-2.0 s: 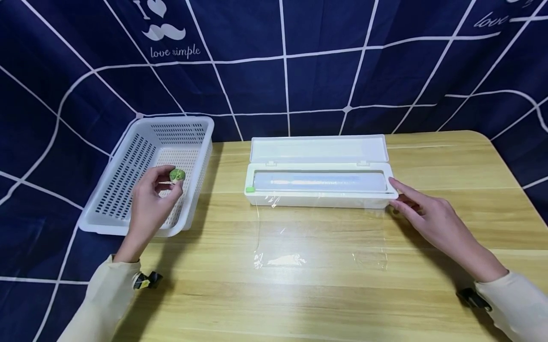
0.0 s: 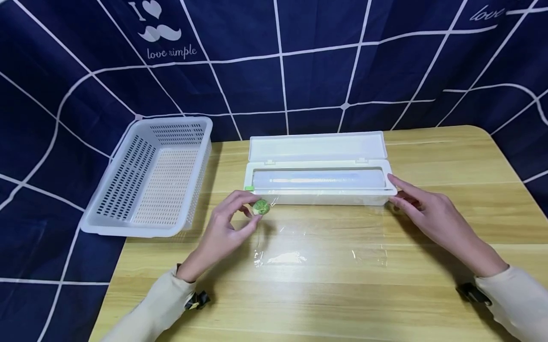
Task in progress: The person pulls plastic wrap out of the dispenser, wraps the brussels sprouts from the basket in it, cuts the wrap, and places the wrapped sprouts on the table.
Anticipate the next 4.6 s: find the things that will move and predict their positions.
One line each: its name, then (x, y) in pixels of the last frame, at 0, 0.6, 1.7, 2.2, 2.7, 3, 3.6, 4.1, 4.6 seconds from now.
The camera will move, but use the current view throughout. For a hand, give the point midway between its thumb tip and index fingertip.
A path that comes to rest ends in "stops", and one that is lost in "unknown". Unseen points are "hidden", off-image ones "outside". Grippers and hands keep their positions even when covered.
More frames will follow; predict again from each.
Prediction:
green brussels sprout: (261, 206) (293, 228) (318, 248) stops
left hand: (269, 211) (300, 233) (326, 251) (324, 253) (314, 254) (300, 258) (279, 264) (269, 267) (266, 265)
right hand: (404, 190) (403, 189) (403, 189) (404, 189) (406, 191) (411, 204) (393, 257) (391, 272) (393, 269)

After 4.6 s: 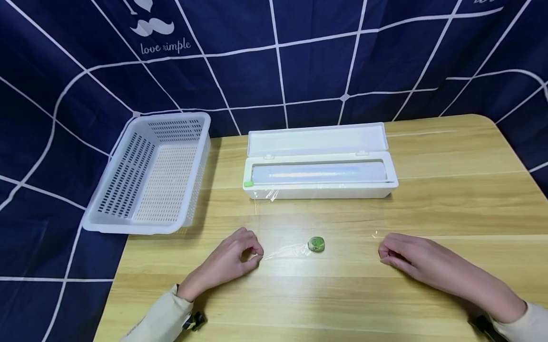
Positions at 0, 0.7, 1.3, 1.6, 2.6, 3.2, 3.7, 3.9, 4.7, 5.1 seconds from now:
green brussels sprout: (317, 244) (317, 244) (317, 244) (317, 244) (317, 244) (317, 234) (317, 232) (317, 229) (315, 225) (315, 223)
clear plastic wrap sheet: (321, 227) (320, 227) (320, 225) (320, 223) (318, 222) (318, 221) (317, 220) (316, 217) stops
left hand: (267, 260) (265, 258) (264, 250) (264, 246) (300, 242) (321, 241) (324, 235) (323, 231) (322, 227) (324, 226)
right hand: (394, 262) (396, 257) (394, 243) (392, 234) (357, 236) (329, 238) (326, 234) (325, 233) (324, 228) (324, 224)

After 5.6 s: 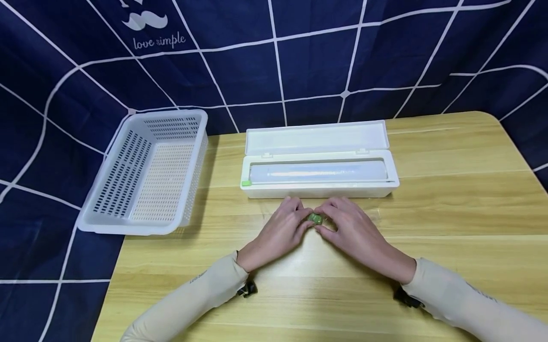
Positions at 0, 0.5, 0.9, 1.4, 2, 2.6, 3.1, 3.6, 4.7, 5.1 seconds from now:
clear plastic wrap sheet: (315, 213) (313, 211) (313, 211) (311, 210) (301, 212) (300, 213) (277, 224) stops
left hand: (323, 218) (317, 216) (319, 216) (319, 211) (278, 205) (261, 184) (268, 183) stops
right hand: (324, 222) (324, 219) (324, 216) (323, 209) (325, 211) (324, 210) (316, 209) (309, 211) (284, 198) (274, 192)

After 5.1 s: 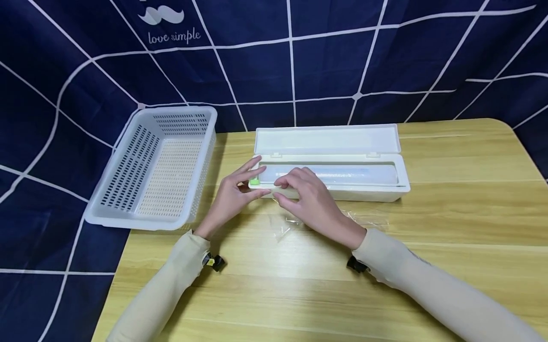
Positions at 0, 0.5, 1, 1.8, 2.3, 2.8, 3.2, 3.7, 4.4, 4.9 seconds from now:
light green cutter slider: (254, 181) (254, 181) (254, 181) (255, 181) (255, 181) (256, 180) (258, 181) (261, 183) (263, 183) (268, 183)
right hand: (283, 192) (273, 189) (267, 188) (262, 184) (264, 184) (267, 184) (269, 185) (272, 186) (275, 186) (278, 185)

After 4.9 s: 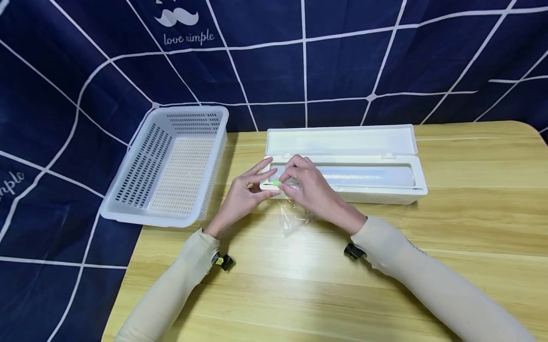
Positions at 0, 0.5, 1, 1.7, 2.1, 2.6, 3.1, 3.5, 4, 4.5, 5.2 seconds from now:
light green cutter slider: (277, 183) (281, 184) (286, 183) (291, 183) (293, 184) (296, 184) (301, 184) (307, 184) (315, 184) (322, 184) (331, 184)
right hand: (287, 186) (291, 186) (296, 186) (301, 185) (304, 186) (307, 186) (313, 186) (318, 186) (327, 187) (335, 187) (344, 188)

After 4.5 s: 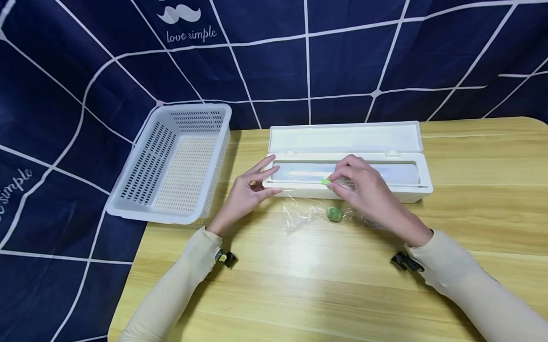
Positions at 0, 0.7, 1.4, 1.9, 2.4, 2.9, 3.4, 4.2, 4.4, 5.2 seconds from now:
light green cutter slider: (325, 181) (334, 182) (342, 183) (345, 182) (356, 182) (367, 183) (374, 184) (383, 184) stops
right hand: (339, 185) (347, 186) (354, 186) (358, 187) (370, 188) (382, 188) (390, 188) (399, 188) (400, 188) (404, 190)

